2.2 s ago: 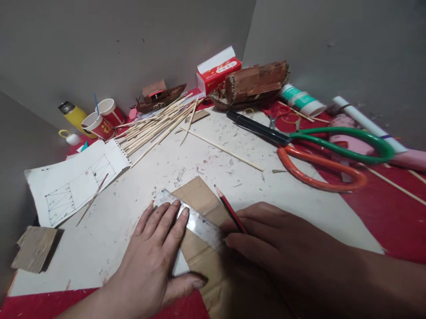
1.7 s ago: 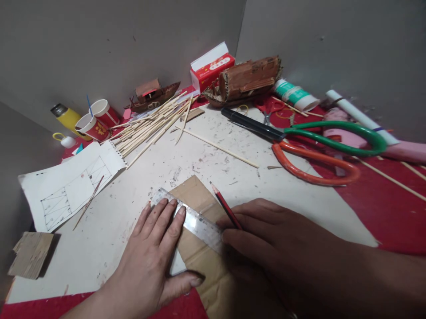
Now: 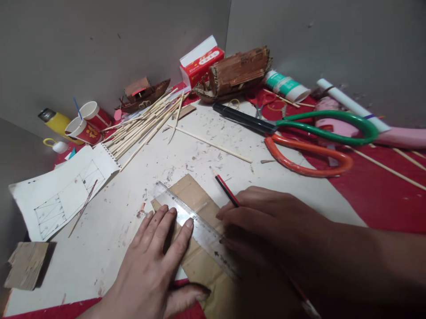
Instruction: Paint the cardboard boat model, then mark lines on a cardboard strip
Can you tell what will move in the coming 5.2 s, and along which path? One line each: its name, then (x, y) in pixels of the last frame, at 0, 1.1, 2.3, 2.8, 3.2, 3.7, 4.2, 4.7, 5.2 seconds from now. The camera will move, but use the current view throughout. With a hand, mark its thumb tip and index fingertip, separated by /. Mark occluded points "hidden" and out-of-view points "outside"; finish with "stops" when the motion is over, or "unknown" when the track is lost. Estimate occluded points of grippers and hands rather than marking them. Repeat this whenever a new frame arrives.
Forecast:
red pencil: (253, 227) (238, 216) (228, 206) (227, 207) (227, 208) (228, 211) (227, 210) (259, 196) (220, 157)
clear plastic ruler: (195, 227) (198, 236) (196, 230) (195, 228) (196, 228) (195, 228) (195, 229) (190, 223) (189, 220)
left hand: (201, 293)/(193, 222) (200, 299)/(197, 226) (205, 300)/(193, 227) (205, 299)/(193, 227) (203, 295)/(192, 226) (197, 293)/(193, 227) (201, 293)/(194, 225) (208, 300)/(195, 228) (207, 300)/(195, 229)
right hand: (229, 235)/(225, 235) (223, 222)/(215, 215) (219, 214)/(202, 209) unknown

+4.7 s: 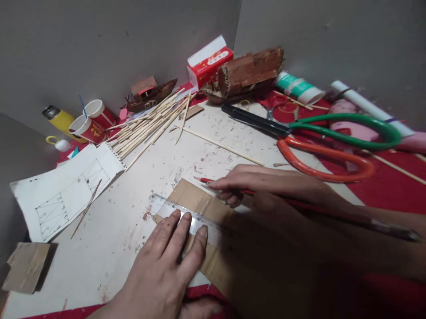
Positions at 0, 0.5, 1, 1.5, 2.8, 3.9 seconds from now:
red pencil: (286, 202) (239, 159) (237, 161) (232, 173) (228, 178) (241, 170)
left hand: (219, 310)/(205, 233) (219, 310)/(204, 233) (219, 307)/(206, 233) (220, 308)/(206, 234) outside/(207, 237) (217, 306)/(206, 234)
right hand: (242, 202)/(209, 191) (199, 165)/(196, 175) (200, 165)/(197, 170) (198, 186)/(195, 183) (200, 185)/(196, 183) (198, 179)/(192, 180)

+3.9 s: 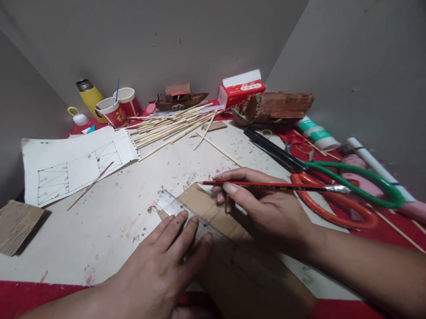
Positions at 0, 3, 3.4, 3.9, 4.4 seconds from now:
red pencil: (268, 185) (239, 195) (274, 203) (262, 208) (255, 199)
left hand: (205, 313)/(209, 239) (206, 309)/(208, 243) outside/(209, 239) outside/(210, 238) outside/(211, 238)
right hand: (221, 183)/(211, 183) (216, 194)/(211, 188) (218, 199)/(211, 202) (216, 201)/(202, 203) (218, 191)/(204, 185)

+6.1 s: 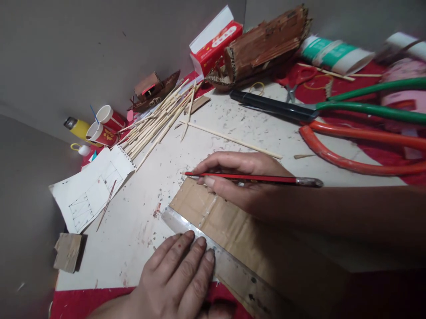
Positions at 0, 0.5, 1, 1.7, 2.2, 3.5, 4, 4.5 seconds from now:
red pencil: (250, 178) (246, 176) (242, 179) (241, 177) (243, 173) (239, 175) (242, 172) (240, 175)
clear plastic ruler: (216, 260) (236, 267) (230, 247) (220, 233) (220, 231) (217, 230) stops
left hand: (232, 313)/(212, 257) (234, 309)/(247, 286) outside/(240, 265) outside/(219, 236) (233, 318)/(218, 236) (230, 318)/(217, 236) (234, 317)/(219, 232) outside/(217, 233)
right hand: (208, 180)/(192, 179) (203, 175)/(188, 174) (201, 177)/(189, 176) (203, 176)/(188, 175) (202, 172)/(190, 174) (195, 171)/(191, 170) (202, 166)/(191, 169) (196, 173)/(192, 170)

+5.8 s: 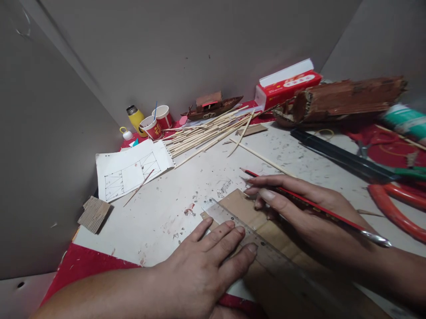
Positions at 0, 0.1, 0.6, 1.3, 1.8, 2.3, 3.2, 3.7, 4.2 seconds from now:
red pencil: (308, 203) (306, 203) (311, 198) (312, 193) (306, 192) (305, 192) (304, 194) (304, 195) hidden
clear plastic ruler: (256, 247) (256, 247) (255, 244) (252, 248) (259, 244) (257, 248) (256, 239) (258, 239) (252, 235)
left hand: outside/(254, 250) outside/(254, 250) outside/(257, 249) (246, 303)/(251, 248) (246, 306)/(253, 234) (238, 297)/(246, 231) (241, 298)/(252, 232) (245, 298)/(255, 232) (251, 306)/(252, 233)
right hand: (257, 188)/(246, 183) (257, 188)/(246, 182) (264, 184)/(248, 177) (268, 180)/(253, 173) stops

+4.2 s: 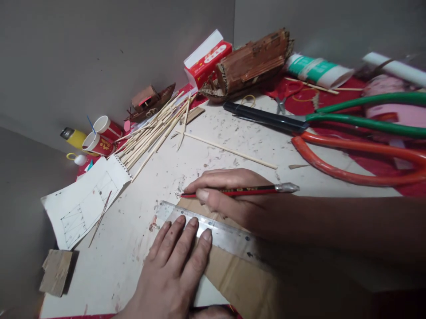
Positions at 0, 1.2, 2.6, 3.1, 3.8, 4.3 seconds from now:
red pencil: hidden (233, 198) (246, 176) (225, 191) (224, 193) (229, 193)

